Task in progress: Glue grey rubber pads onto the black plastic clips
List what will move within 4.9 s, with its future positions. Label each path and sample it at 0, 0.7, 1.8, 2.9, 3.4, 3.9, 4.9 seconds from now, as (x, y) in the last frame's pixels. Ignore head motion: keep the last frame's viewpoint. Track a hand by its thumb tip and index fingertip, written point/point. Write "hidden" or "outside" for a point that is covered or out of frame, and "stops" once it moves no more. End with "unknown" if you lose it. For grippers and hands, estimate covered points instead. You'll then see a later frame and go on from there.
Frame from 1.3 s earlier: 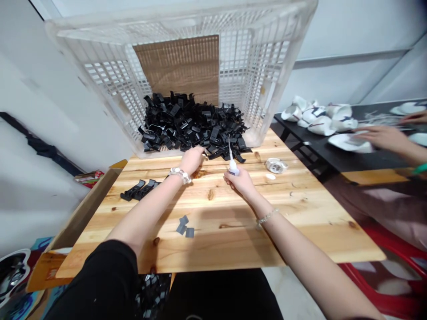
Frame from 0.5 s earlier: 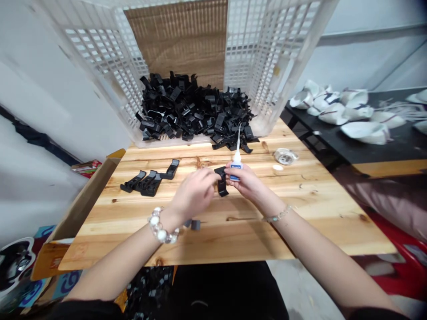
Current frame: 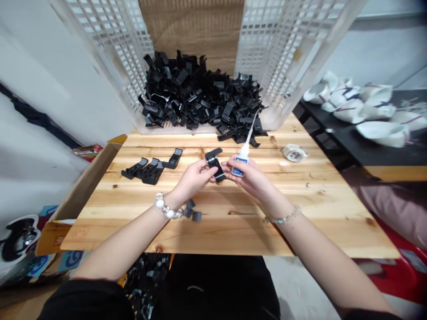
white glue bottle: (241, 162) (231, 164) (247, 160) (234, 163) (235, 165) (239, 162) (239, 163)
black plastic clip: (216, 165) (210, 186) (201, 200) (207, 176) (209, 176) stops
grey rubber pad: (197, 216) (197, 216) (205, 204) (217, 172) (218, 170) stops
left hand: (220, 170)/(221, 167) (217, 166)/(222, 179) (204, 208)/(209, 201) (218, 173)/(214, 171) (221, 170)/(216, 170) (221, 169)/(218, 168) (219, 174)/(216, 166)
right hand: (227, 163)/(229, 162) (220, 174)/(224, 169) (234, 160)/(240, 162) (219, 173)/(223, 171) (219, 173)/(223, 170) (222, 171)/(226, 163) (220, 171)/(226, 164)

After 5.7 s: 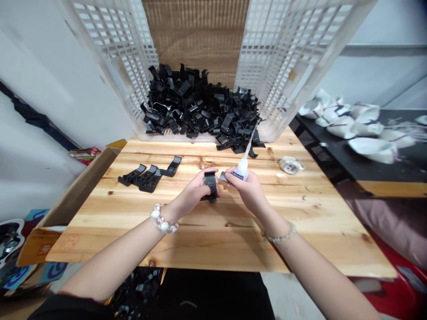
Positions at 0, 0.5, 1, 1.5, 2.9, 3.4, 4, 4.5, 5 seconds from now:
white glue bottle: (241, 170) (228, 178) (241, 168) (262, 151) (265, 163) (264, 164) (264, 163) (264, 163) (266, 159)
left hand: (214, 191)/(217, 171) (216, 196)/(220, 173) (213, 186)/(215, 178) (214, 179)/(218, 174) (218, 186)/(218, 180) stops
right hand: (224, 174)/(227, 174) (213, 187)/(217, 185) (235, 162)/(240, 167) (257, 154)/(260, 157) (264, 157)/(271, 160) (263, 158)/(270, 160) (264, 156)/(271, 159) (263, 158)/(270, 160) (269, 151)/(273, 159)

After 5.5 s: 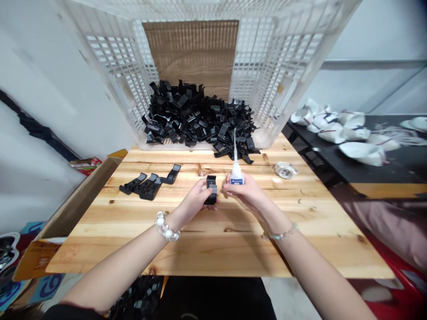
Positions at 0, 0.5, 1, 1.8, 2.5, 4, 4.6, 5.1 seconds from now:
white glue bottle: (236, 176) (227, 185) (231, 181) (228, 185) (226, 184) (230, 181) (230, 181) (238, 174)
black plastic clip: (211, 190) (213, 191) (215, 195) (215, 196) (216, 196) (217, 199) (217, 199) (196, 180)
grey rubber pad: hidden (217, 189) (217, 188) (217, 188) (217, 188) (220, 191) (220, 190) (200, 174)
left hand: (216, 189)/(215, 184) (219, 191)/(217, 184) (221, 195)/(220, 188) (220, 197)/(220, 191) (222, 198)/(220, 191) (221, 202)/(225, 192) (222, 201)/(225, 192) (199, 179)/(201, 183)
right hand: (223, 186)/(230, 182) (216, 189)/(220, 188) (219, 185)/(223, 186) (219, 186)/(221, 186) (219, 189)/(220, 183) (219, 191)/(225, 184) (219, 192)/(226, 184) (225, 177)/(234, 177)

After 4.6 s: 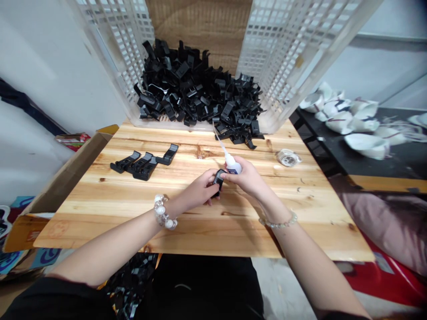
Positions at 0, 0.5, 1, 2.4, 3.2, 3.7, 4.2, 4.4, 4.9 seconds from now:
white glue bottle: (232, 164) (241, 157) (239, 158) (260, 150) (271, 147) (273, 147) (274, 147) (272, 146) (257, 151)
black plastic clip: (218, 182) (196, 161) (193, 153) hidden (190, 154) stops
grey rubber pad: (220, 174) (199, 156) (193, 150) hidden (192, 148) stops
bunch of black plastic clips: hidden hidden hidden (233, 132) (245, 144) (241, 155) stops
bunch of black plastic clips: hidden hidden hidden hidden hidden (180, 105) (212, 128) (218, 139) (212, 139)
left hand: (221, 185)/(224, 176) (198, 160)/(199, 165) (199, 164)/(198, 161) (232, 144)/(229, 122) (248, 154)/(245, 145) (203, 108)/(189, 92) (221, 130)/(221, 121) (223, 143)/(228, 128) (215, 153)/(212, 157)
right hand: (219, 175)/(227, 168) (227, 160)/(236, 160) (226, 162)/(235, 161) (247, 155)/(252, 151) (257, 151)/(262, 147) (260, 150)/(265, 147) (260, 149)/(265, 146) (258, 150)/(263, 147) (244, 156)/(247, 152)

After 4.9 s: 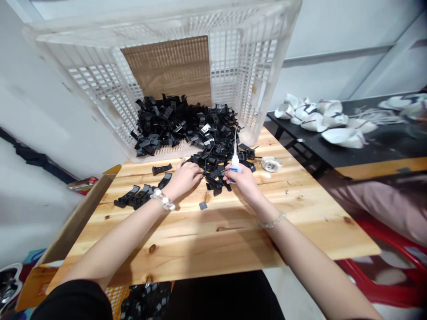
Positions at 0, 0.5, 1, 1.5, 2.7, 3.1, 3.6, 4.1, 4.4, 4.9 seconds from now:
white glue bottle: (234, 166) (217, 180) (214, 182) (211, 185) (209, 191) (209, 190) (208, 190) (207, 191) (214, 185) (216, 175)
black plastic clip: hidden (190, 188) (201, 199) (194, 205) (191, 198) (192, 198) (192, 198) (195, 197) (187, 195) (186, 194)
grey rubber pad: hidden (207, 189) (207, 188) (204, 192) (200, 200) (201, 201) (201, 200) hidden hidden hidden
left hand: (201, 174)/(201, 177) (191, 190)/(190, 189) (195, 203)/(201, 199) (200, 205)/(196, 198) (197, 201)/(203, 204) (198, 203)/(203, 201) (198, 203)/(203, 197) (198, 201)/(206, 196) (190, 192)/(197, 195) (189, 191)/(196, 194)
right hand: (224, 172)/(227, 168) (204, 185)/(206, 185) (202, 186)/(207, 184) (200, 190)/(204, 188) (199, 201)/(202, 199) (198, 201)/(201, 197) (196, 200)/(201, 196) (195, 201)/(201, 198) (207, 175)/(209, 179) (213, 176)/(216, 178)

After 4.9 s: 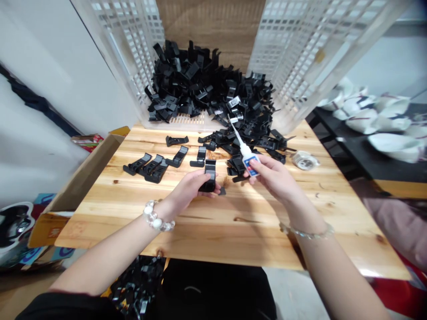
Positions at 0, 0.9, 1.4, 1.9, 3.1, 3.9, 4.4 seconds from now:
white glue bottle: (250, 162) (279, 162) (280, 163) (282, 162) (278, 161) (275, 155) (244, 174)
black plastic clip: (209, 176) (213, 182) (215, 184) (216, 185) (214, 182) (212, 179) (212, 178)
left hand: (214, 173)/(220, 178) (218, 179)/(223, 186) (219, 182)/(223, 189) (221, 183)/(225, 187) (219, 179)/(223, 185) (218, 177)/(222, 182) (216, 175)/(221, 178)
right hand: (249, 162)/(247, 164) (274, 158)/(284, 159) (275, 160)/(286, 158) (280, 159)/(290, 159) (278, 156)/(287, 159) (279, 150)/(283, 156) (238, 185)/(243, 173)

